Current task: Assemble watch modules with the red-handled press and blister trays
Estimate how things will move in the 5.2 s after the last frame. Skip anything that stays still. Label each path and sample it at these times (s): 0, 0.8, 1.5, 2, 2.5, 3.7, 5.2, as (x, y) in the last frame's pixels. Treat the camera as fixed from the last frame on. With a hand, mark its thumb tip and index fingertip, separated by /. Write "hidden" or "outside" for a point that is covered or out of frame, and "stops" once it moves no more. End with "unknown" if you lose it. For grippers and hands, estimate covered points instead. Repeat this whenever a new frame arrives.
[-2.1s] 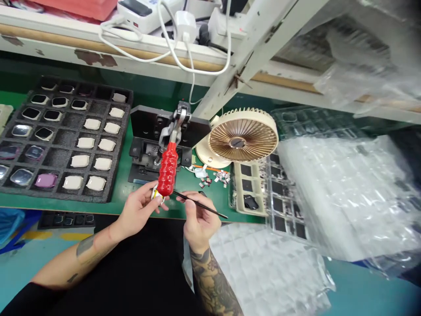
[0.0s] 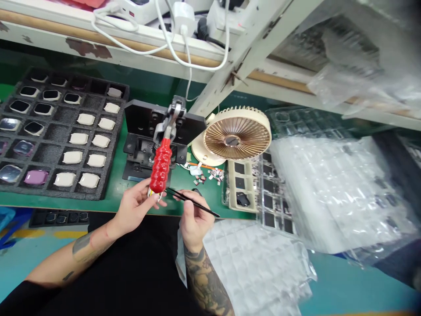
watch module with yellow-taped battery: (156, 194) (163, 194) (163, 194) (159, 190) (157, 196) (172, 194) (177, 200)
black tweezers: (193, 202) (181, 191) (174, 184) stops
left hand: (161, 193)/(162, 179) (165, 198)/(164, 189) (164, 197)/(164, 188) (160, 192)/(160, 185) (163, 199)/(167, 196) (166, 196)/(172, 191) (180, 207)/(175, 194)
right hand: (185, 200)/(182, 195) (233, 199)/(232, 190) (256, 158)/(250, 155) unknown

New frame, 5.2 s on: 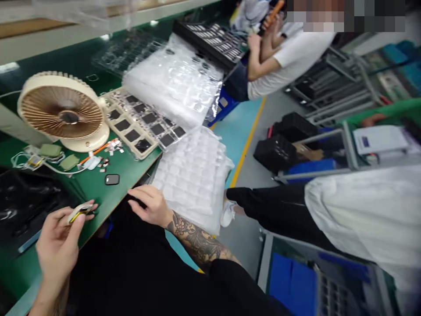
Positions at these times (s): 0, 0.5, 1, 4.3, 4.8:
watch module with yellow-taped battery: (81, 212) (69, 226) (56, 241) stops
right hand: (129, 202)/(126, 193) (188, 174)/(191, 165) (197, 172)/(196, 172) unknown

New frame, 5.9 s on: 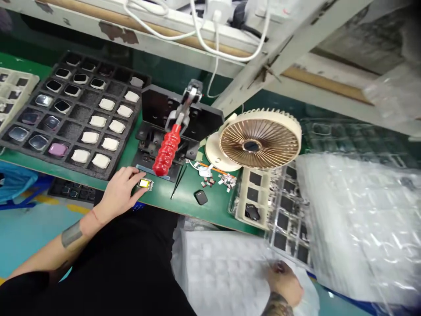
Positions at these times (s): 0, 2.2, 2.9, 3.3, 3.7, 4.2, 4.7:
watch module with yellow-taped battery: (145, 183) (159, 202) stops

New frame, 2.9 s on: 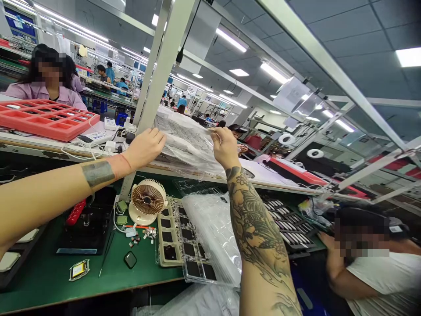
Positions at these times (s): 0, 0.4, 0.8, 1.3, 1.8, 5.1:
blister tray of white watch backs: (187, 136) (186, 137) (186, 127) (183, 139) (187, 144) hidden
left hand: (159, 144)/(163, 141) (162, 143)/(164, 142) (162, 143)/(164, 143) (163, 141)/(165, 140) (160, 150)/(160, 150) outside
right hand: (211, 133)/(208, 133) (212, 140)/(207, 139) (216, 123)/(212, 123) (209, 144)/(205, 142) (220, 161)/(214, 157) unknown

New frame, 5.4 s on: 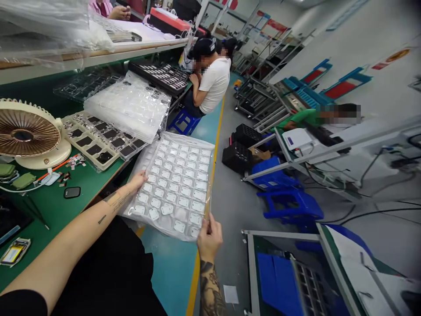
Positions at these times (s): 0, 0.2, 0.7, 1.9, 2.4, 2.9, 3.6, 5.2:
watch module with yellow-taped battery: (15, 252) (15, 252) (15, 252) outside outside outside outside (1, 226)
blister tray of white watch backs: (174, 186) (165, 179) (160, 175) (135, 179) stops
white watch back cover: hidden hidden hidden outside outside (2, 230) outside (8, 225)
left hand: (156, 171)/(154, 170) (149, 163)/(146, 162) (140, 193)/(144, 182) outside outside outside outside outside
right hand: (207, 222)/(208, 210) (189, 212)/(190, 202) (165, 207)/(162, 199) (4, 234)/outside (3, 237)/outside (7, 228)/outside outside (28, 221)/outside

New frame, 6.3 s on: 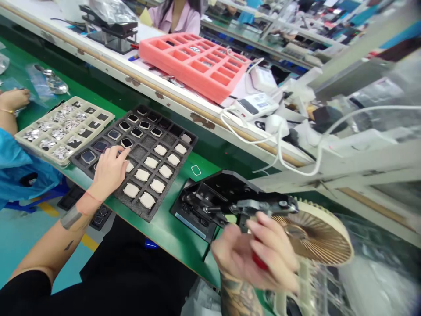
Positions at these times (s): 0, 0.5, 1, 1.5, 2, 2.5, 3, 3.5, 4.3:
black tweezers: hidden hidden (247, 281) (252, 291) (248, 282) (259, 293) outside (237, 282) (234, 267)
watch module with yellow-taped battery: (157, 132) (159, 128) (174, 171) (201, 248) (204, 247) (219, 256) (214, 263) (209, 254) (214, 265)
left hand: (129, 160)/(133, 149) (162, 131)/(157, 127) unknown
right hand: (230, 220)/(258, 238) (220, 252)/(222, 240) (235, 296)/(240, 273) (236, 276)/(239, 273) (226, 263)/(225, 259) (246, 281)/(244, 276) outside (234, 277)/(232, 262) outside

